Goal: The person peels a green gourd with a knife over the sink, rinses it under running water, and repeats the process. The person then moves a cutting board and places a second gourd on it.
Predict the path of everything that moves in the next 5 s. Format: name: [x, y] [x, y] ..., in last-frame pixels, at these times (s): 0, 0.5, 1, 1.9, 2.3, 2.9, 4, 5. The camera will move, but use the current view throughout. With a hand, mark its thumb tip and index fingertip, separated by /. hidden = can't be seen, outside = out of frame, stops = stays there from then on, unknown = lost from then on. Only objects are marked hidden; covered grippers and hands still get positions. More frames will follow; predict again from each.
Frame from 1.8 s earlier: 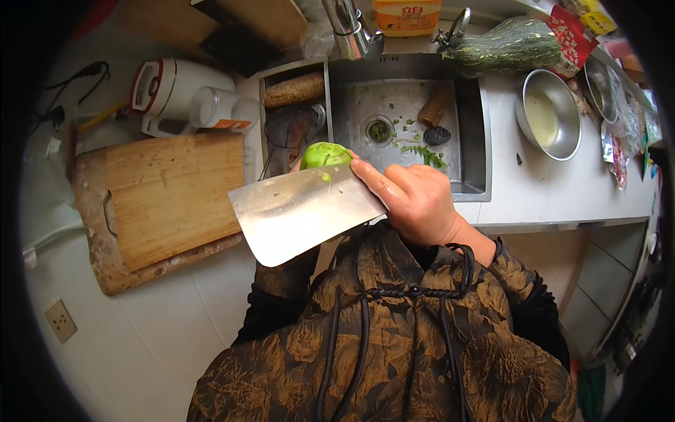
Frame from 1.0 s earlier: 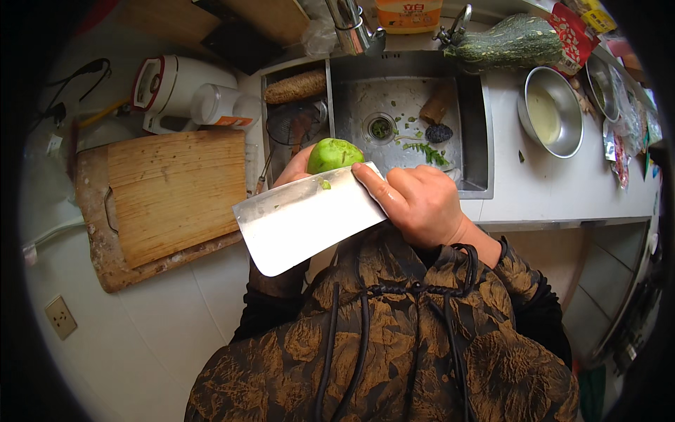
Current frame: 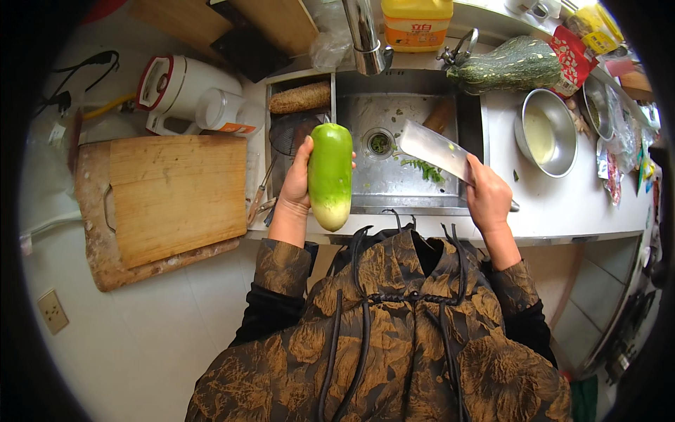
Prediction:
green and white gourd: [330, 175] [354, 145] [359, 134] [374, 120] [371, 122] [369, 121] [383, 118] [394, 84]
steel cleaver: [438, 151] [495, 191] [501, 171] stops
left hand: [308, 135]/[344, 139] [332, 116]/[361, 117] [331, 104]/[371, 104] [350, 91]/[383, 93] [350, 88]/[380, 94] [347, 87]/[379, 93] [377, 92]/[371, 84] [391, 114]/[377, 86]
right hand: [474, 184]/[470, 158] [499, 221]/[516, 205] [456, 148]/[460, 129] [388, 79]/[401, 61] [379, 101]/[380, 99] [379, 98]/[379, 98] [391, 80]/[376, 84] [434, 66]/[401, 66]

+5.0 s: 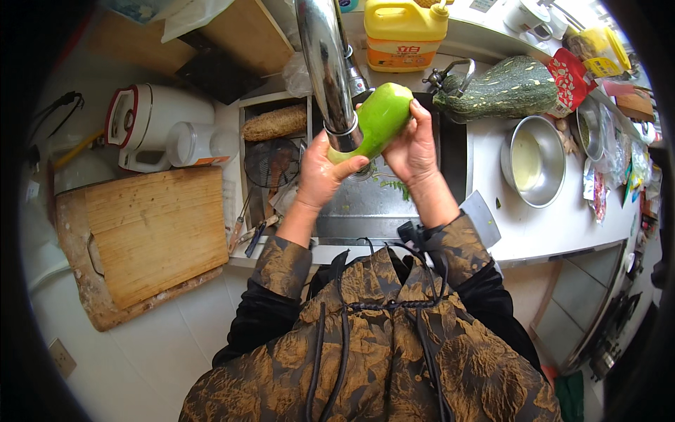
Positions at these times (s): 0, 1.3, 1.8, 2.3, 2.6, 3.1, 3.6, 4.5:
green and white gourd: [374, 121] [385, 152] [388, 154] [381, 152] [376, 153] [385, 153] stops
left hand: [370, 159]/[355, 121] [360, 149]/[358, 108] [361, 139]/[359, 115] [346, 121]/[345, 107] [357, 116]/[351, 115] [357, 102]/[369, 102] [367, 125]/[370, 101] [356, 118]/[369, 101]
right hand: [420, 100]/[383, 96] [420, 143]/[398, 145] [408, 159]/[407, 138] [387, 171]/[394, 138] [369, 182]/[384, 140] [388, 192]/[397, 156] stops

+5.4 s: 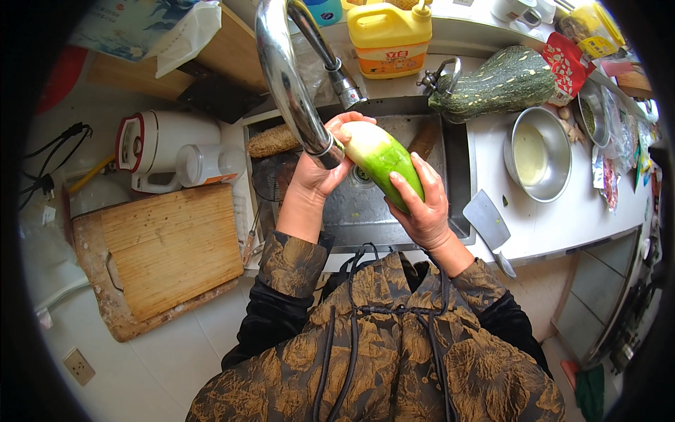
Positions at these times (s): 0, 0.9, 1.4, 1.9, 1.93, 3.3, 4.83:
green and white gourd: [382, 162] [365, 155] [363, 161] [365, 156] [362, 157] [345, 176] [351, 237]
left hand: [347, 135]/[360, 113] [352, 153]/[376, 140] [344, 145]/[368, 140] [344, 138]/[375, 134] [342, 138]/[373, 134] [324, 162]/[350, 157] [354, 229]/[351, 222]
right hand: [395, 199]/[391, 175] [397, 151]/[378, 163] [365, 105]/[356, 96] [365, 128]/[354, 111] [360, 141]/[347, 122] [351, 95]/[347, 86] [468, 288]/[468, 281]

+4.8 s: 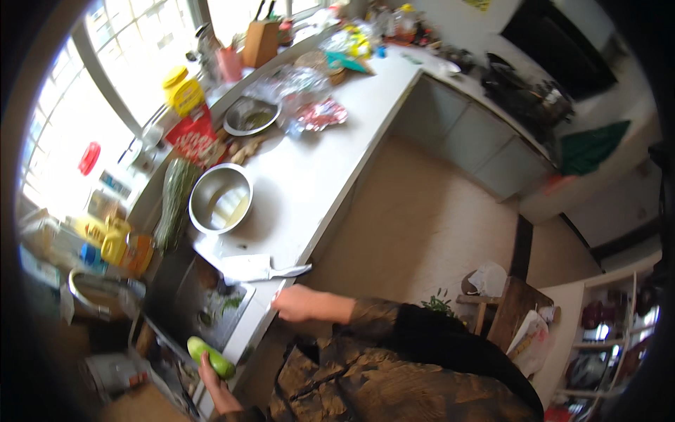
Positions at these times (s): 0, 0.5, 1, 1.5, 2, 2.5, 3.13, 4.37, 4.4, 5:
green and white gourd: [210, 358] [205, 325] [225, 334] [222, 344] [209, 330] [244, 287] [270, 243] [277, 247] [276, 244] [283, 219]
left hand: [200, 351]/[205, 350] [202, 320]/[204, 321] [228, 331]/[224, 331] [217, 346]/[224, 337] [211, 327]/[210, 327] [253, 285]/[237, 287] [285, 243]/[256, 252] [291, 243]/[254, 252] [289, 241]/[253, 249] [387, 99]/[384, 96]
right hand: [281, 315]/[280, 310] [324, 282]/[322, 276] [253, 253]/[254, 246] [255, 246]/[255, 237] [289, 276]/[283, 268] [326, 240]/[317, 241] [396, 204]/[394, 205] [372, 165]/[373, 164] [371, 162]/[372, 162] [385, 99]/[383, 102]

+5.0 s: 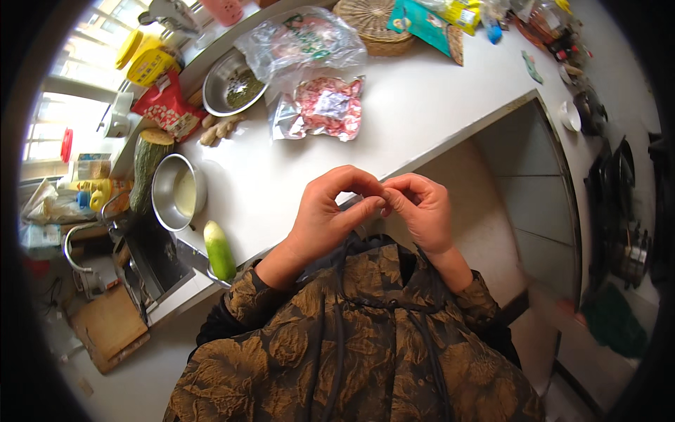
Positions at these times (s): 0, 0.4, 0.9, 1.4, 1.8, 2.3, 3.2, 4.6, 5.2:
small white bowl: [570, 116] [570, 116] [570, 116] [570, 116] [570, 116] [570, 116] [573, 112] [549, 67] [549, 67]
left hand: [378, 202]/[376, 193] [392, 206]/[386, 199] [374, 210]/[370, 206] [416, 214]/[415, 217] [477, 223]/[474, 221] [541, 157]/[538, 158] [500, 98]/[498, 104] [339, 277]/[344, 278] [228, 285]/[234, 286]
right hand: [382, 190]/[378, 189] [398, 203]/[398, 197] [384, 209]/[390, 197] [424, 219]/[423, 211] [480, 220]/[479, 213] [543, 159]/[545, 155] [561, 126]/[557, 127] [356, 156]/[352, 156] [271, 194]/[271, 196]

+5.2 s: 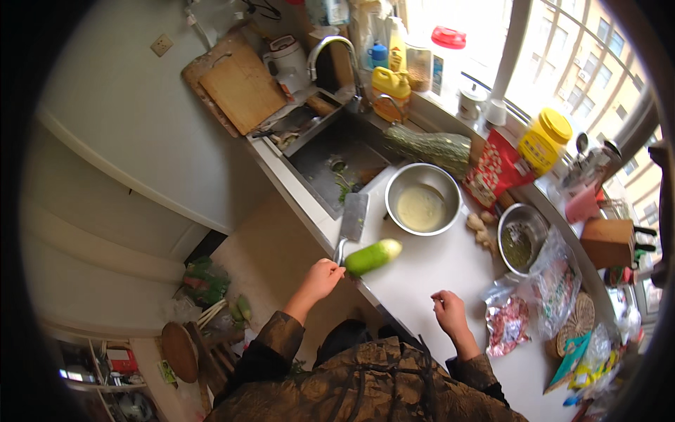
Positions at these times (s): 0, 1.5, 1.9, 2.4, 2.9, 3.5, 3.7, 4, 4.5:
light wooden cutting board: [243, 87] [250, 92] [249, 95] [219, 97] [328, 196] [405, 306] [416, 304] [421, 317] [448, 315]
clear packet of red meat: [507, 321] [507, 321] [507, 321] [507, 321] [507, 321] [507, 321] [507, 318] [507, 343] [525, 378]
left hand: [342, 270]/[339, 273] [225, 61]/[226, 57] [229, 59]/[232, 60] [179, 73]/[186, 67] [245, 132]/[260, 115] [388, 243]/[408, 236] [392, 242]/[410, 233] [391, 257]/[408, 247] [417, 262]/[428, 253]
right hand: [437, 300]/[434, 299] [300, 239]/[302, 239] [285, 230]/[288, 232] [285, 231]/[290, 233] [329, 322]/[331, 303] [480, 363]/[477, 361] [493, 344]/[489, 344] [497, 372]/[496, 371] [495, 399]/[492, 395]

